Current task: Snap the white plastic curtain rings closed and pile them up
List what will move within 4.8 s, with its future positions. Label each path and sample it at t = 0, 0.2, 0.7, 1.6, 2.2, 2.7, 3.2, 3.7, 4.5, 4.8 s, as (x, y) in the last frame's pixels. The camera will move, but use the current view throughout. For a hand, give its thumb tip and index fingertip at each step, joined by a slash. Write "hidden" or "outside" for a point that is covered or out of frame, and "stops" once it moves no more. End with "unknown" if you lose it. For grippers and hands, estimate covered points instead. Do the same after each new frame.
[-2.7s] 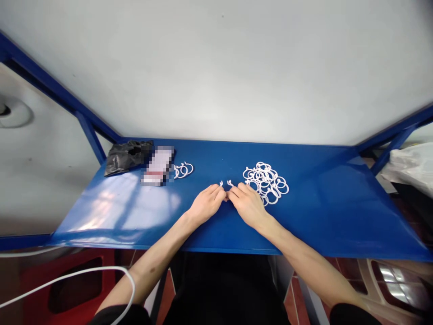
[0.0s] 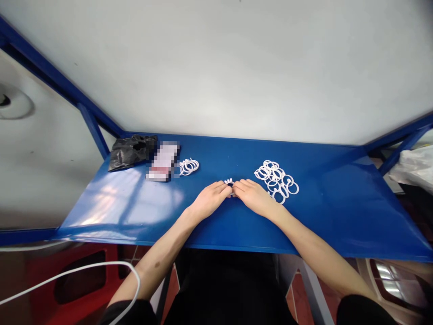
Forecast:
bunch of white curtain rings: (229, 186) (229, 185) (229, 185) (205, 168) (197, 165) (197, 165) (197, 165) (197, 165) hidden hidden
bunch of white curtain rings: hidden hidden hidden (266, 200) (257, 200) (244, 198) (239, 194) (225, 182) (197, 169) hidden
left hand: (230, 193)/(229, 197) (229, 195)/(230, 199) (228, 192)/(228, 199) (204, 175)/(210, 174) (211, 177)/(217, 175) (239, 204)/(237, 198) (241, 210)/(241, 204) (223, 186)/(225, 192) (204, 173)/(206, 171) (214, 178)/(216, 177)
right hand: (235, 192)/(234, 195) (234, 193)/(233, 195) (234, 193)/(232, 197) (257, 181)/(252, 174) (264, 204)/(263, 203) (254, 201)/(248, 201) (245, 202)/(244, 203) (232, 185)/(229, 188) (289, 201)/(286, 199) (289, 202)/(284, 200)

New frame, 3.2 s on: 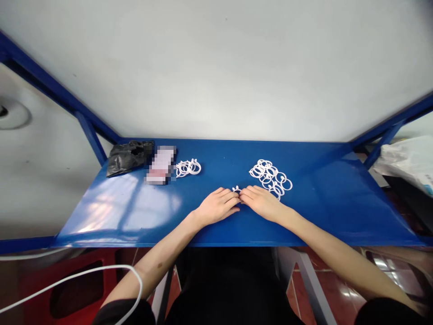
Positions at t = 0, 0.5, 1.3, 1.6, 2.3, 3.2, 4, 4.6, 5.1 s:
bunch of white curtain rings: (236, 192) (222, 182) (195, 170) hidden hidden hidden hidden hidden hidden
bunch of white curtain rings: hidden hidden (273, 195) (274, 196) (272, 196) (269, 197) (228, 196) (232, 187) (231, 187)
left hand: (239, 208)/(239, 203) (220, 186)/(223, 192) (202, 175)/(204, 172) (211, 178)/(214, 177) (218, 183)/(219, 183) (219, 184)/(220, 184) (222, 191)/(229, 191) (230, 198)/(234, 197) (228, 192)/(229, 198)
right hand: (242, 200)/(242, 201) (229, 184)/(227, 188) (284, 197)/(281, 195) (283, 198)/(279, 196) (283, 197)/(274, 199) (273, 202)/(272, 203) (232, 198)/(232, 201) (237, 193)/(237, 196) (235, 193)/(235, 198)

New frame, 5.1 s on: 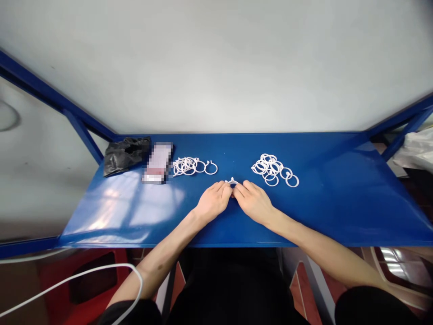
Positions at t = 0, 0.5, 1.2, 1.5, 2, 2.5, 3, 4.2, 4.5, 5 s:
bunch of white curtain rings: (232, 185) (231, 185) (232, 186) (232, 186) (230, 182) (203, 167) (209, 167) stops
bunch of white curtain rings: hidden hidden hidden hidden hidden hidden (255, 168) (251, 168) (257, 166) (235, 184)
left hand: (229, 191)/(230, 197) (229, 194)/(230, 198) (230, 194)/(233, 197) (233, 191)/(229, 196) (231, 191)/(229, 194) (208, 175)/(213, 172) (224, 184)/(227, 181) (223, 183)/(227, 180) (225, 186)/(228, 185) (233, 194)/(238, 190)
right hand: (236, 191)/(236, 196) (235, 194)/(233, 195) (236, 194)/(234, 197) (235, 191)/(237, 194) (236, 188)/(236, 191) (252, 173)/(252, 164) (254, 174)/(253, 175) (249, 176)/(247, 176) (255, 172)/(254, 172) (237, 190)/(238, 192)

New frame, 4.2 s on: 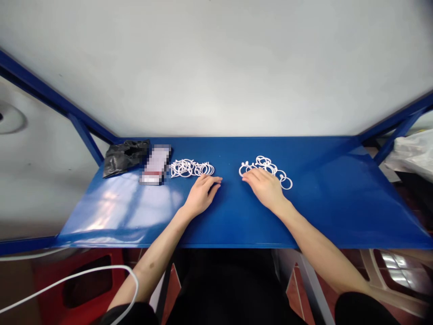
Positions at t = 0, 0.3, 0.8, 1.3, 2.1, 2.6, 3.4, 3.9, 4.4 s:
bunch of white curtain rings: (246, 170) (252, 168) (230, 185) (226, 185) (227, 182) (192, 167) hidden hidden hidden
left hand: (219, 185)/(222, 181) (221, 188)/(224, 187) (228, 196)/(233, 191) (221, 193)/(228, 195) (228, 191)/(229, 190) (200, 175)/(205, 172) (208, 178)/(212, 176) (213, 180)/(216, 179) (222, 186)/(224, 186)
right hand: (244, 178)/(243, 178) (250, 174)/(250, 174) (232, 191)/(233, 193) (231, 193)/(231, 195) (231, 190)/(231, 193) (256, 173)/(252, 172) (262, 170)/(259, 167) (258, 170)/(252, 172) (246, 178)/(241, 178)

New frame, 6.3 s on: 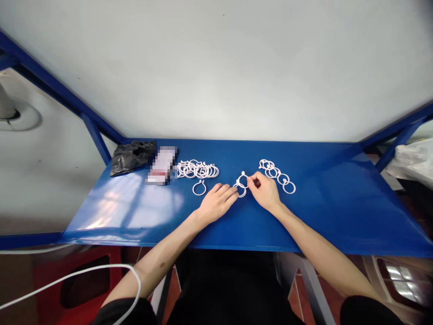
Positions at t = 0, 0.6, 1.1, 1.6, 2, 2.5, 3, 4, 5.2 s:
bunch of white curtain rings: (241, 185) (239, 189) (238, 189) (233, 190) (234, 190) (231, 191) (232, 185) (218, 177) (218, 180)
bunch of white curtain rings: (287, 184) (287, 184) (287, 184) (287, 184) (287, 184) (287, 184) (287, 184) (283, 177) (233, 189)
left hand: (233, 197)/(239, 196) (233, 197)/(236, 195) (234, 199)/(243, 196) (230, 201)/(237, 200) (228, 199)/(233, 199) (231, 196)/(227, 201) (227, 192)/(230, 193) (220, 184)/(221, 184) (231, 196)/(232, 199)
right hand: (248, 178)/(251, 185) (244, 184)/(247, 190) (243, 187)/(242, 185) (236, 197)/(236, 199) (236, 198)/(237, 201) (234, 195)/(238, 199) (235, 193)/(232, 192) (281, 173)/(280, 175) (238, 193)/(238, 194)

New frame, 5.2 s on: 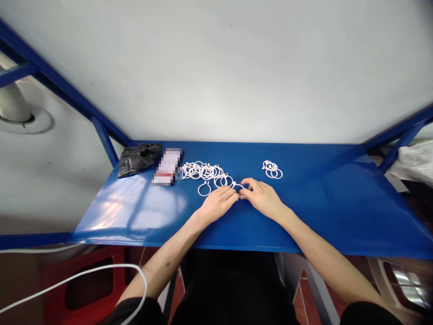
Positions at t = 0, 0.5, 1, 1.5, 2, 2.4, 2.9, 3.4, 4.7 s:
bunch of white curtain rings: (237, 190) (237, 188) (219, 179) hidden hidden hidden hidden hidden hidden
bunch of white curtain rings: (274, 172) (274, 172) (274, 172) (275, 171) (275, 171) (279, 172) (242, 187) (239, 191) (238, 188)
left hand: (235, 197)/(236, 200) (237, 195)/(236, 197) (223, 187)/(227, 190) (221, 183)/(222, 182) (221, 183)/(223, 182) (221, 184)/(225, 178) (236, 200)/(242, 199) (234, 202)/(237, 203) (238, 196)/(236, 202)
right hand: (242, 194)/(242, 194) (244, 190)/(242, 195) (255, 182)/(254, 171) (271, 175)/(272, 174) (272, 175)/(275, 176) (275, 175)/(278, 178) (243, 193)/(238, 194) (241, 199)/(240, 202) (242, 198)/(237, 199)

